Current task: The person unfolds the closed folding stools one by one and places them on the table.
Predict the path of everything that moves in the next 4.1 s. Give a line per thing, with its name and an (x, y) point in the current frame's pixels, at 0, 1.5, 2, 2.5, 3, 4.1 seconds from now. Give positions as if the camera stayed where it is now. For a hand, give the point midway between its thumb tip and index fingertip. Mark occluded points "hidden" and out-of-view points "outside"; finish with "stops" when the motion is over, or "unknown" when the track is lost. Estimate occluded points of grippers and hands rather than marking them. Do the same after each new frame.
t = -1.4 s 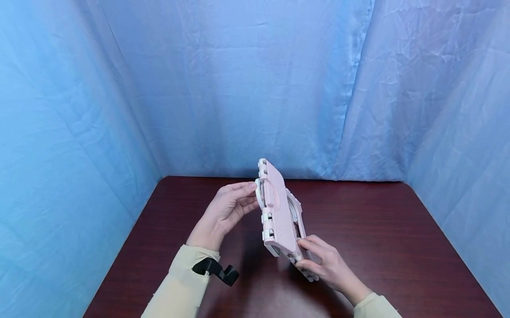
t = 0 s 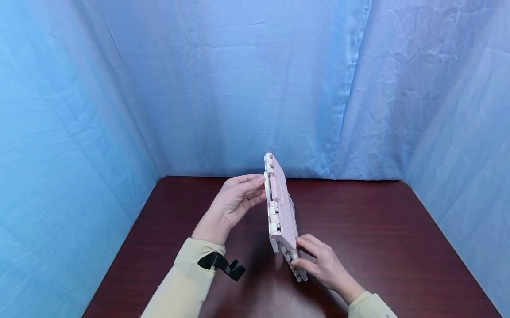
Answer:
left hand: (266, 179) (276, 178) (277, 175) (279, 173) (280, 173) (274, 212)

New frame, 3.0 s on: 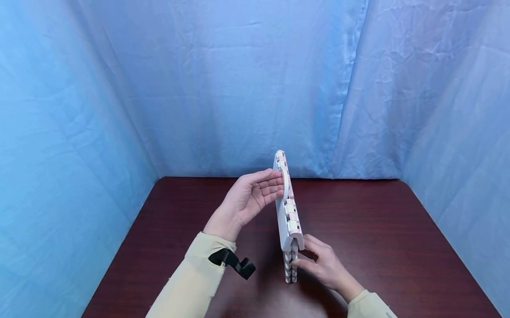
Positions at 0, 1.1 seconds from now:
left hand: (278, 173) (273, 212)

